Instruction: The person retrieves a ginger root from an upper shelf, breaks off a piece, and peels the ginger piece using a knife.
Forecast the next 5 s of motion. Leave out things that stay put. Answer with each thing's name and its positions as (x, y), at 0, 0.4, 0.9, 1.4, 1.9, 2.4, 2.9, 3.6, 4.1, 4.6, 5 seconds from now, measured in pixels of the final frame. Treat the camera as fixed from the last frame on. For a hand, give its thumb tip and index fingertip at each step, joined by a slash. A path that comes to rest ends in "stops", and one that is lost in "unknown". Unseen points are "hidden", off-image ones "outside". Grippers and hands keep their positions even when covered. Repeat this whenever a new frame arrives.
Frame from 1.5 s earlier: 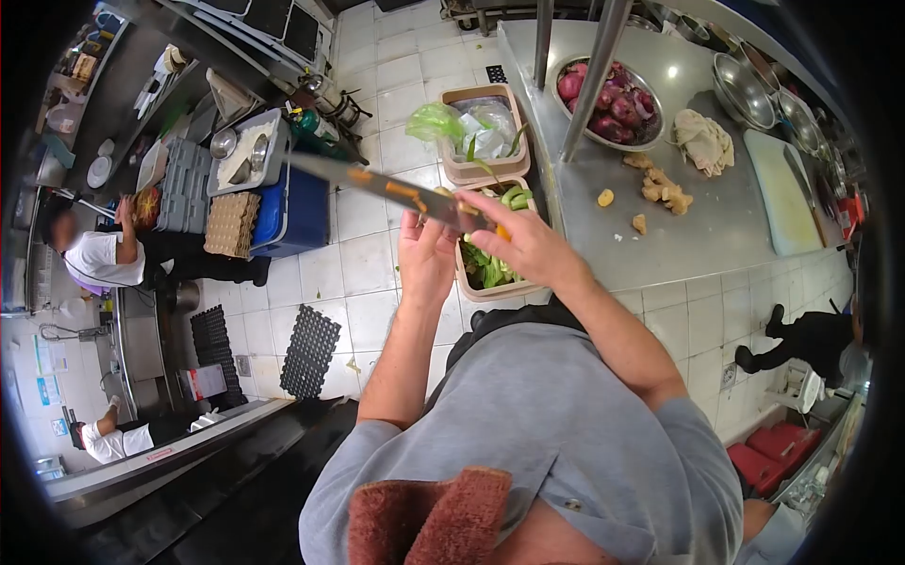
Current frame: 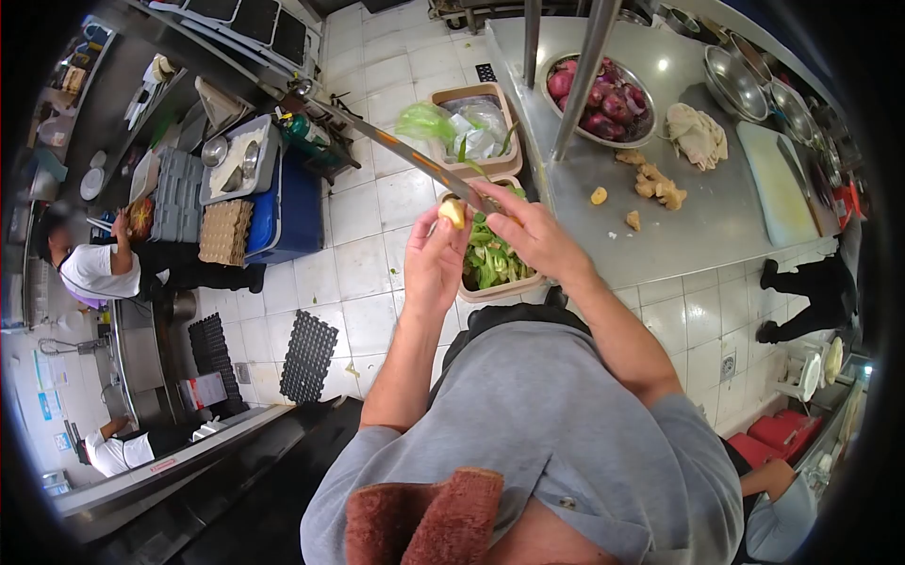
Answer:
large chef's knife with orange handle: (436, 171) (414, 221) (428, 186) (426, 214) (433, 183) (457, 160) (420, 217) (409, 200) (414, 221) (403, 211) (426, 175)
left hand: (446, 222)/(444, 208) (429, 216)/(433, 198) (454, 226)/(452, 213) (451, 224)/(450, 216) (452, 223)/(450, 206) (444, 217)/(444, 201) (441, 217)/(440, 198) (449, 226)/(445, 213) (437, 221)/(427, 201) (437, 217)/(429, 206) (445, 220)/(441, 205)
right hand: (488, 224)/(480, 188) (471, 252)/(463, 199) (476, 228)/(472, 187) (479, 244)/(469, 203) (490, 221)/(482, 187) (494, 204)/(486, 179) (477, 247)/(468, 200) (461, 233)/(454, 193) (472, 252)/(461, 202) (459, 243)/(454, 201) (460, 211)/(461, 188)

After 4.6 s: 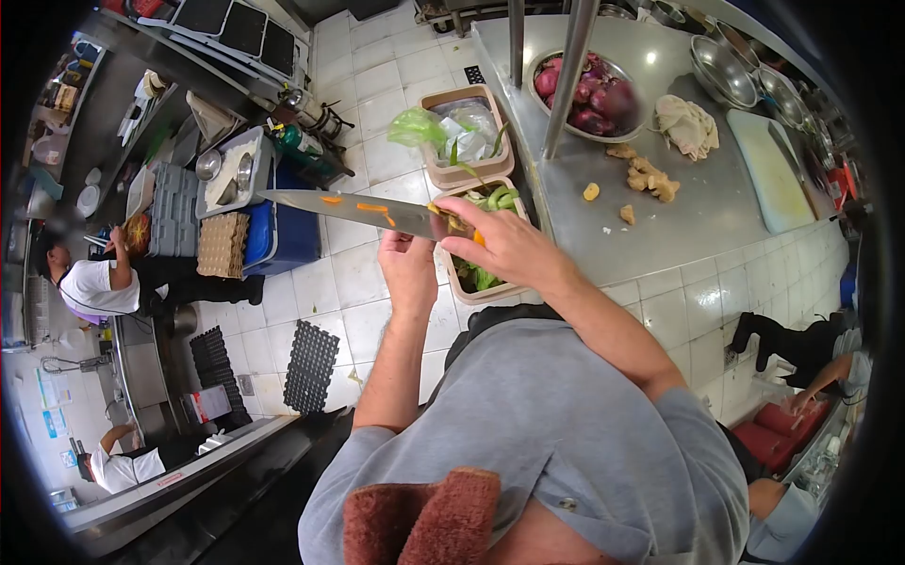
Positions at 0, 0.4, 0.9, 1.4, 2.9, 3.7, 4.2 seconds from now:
large chef's knife with orange handle: (394, 216) (416, 180) (398, 227) (398, 215) (420, 202) (426, 180) (398, 175)
small partly peeled ginger piece: (434, 209) (442, 214) (425, 211) hidden hidden hidden (420, 171)
left hand: (429, 220)/(421, 210) (437, 223)/(433, 208) (424, 226)/(419, 205) (432, 228)/(427, 210) (449, 236)/(451, 223) (455, 225)/(462, 212) (411, 182)/(416, 167)
right hand: (451, 246)/(445, 203) (452, 214)/(451, 191) (454, 258)/(447, 207) (453, 247)/(452, 209) (472, 241)/(461, 200) (470, 218)/(468, 189) (446, 203)/(445, 162)

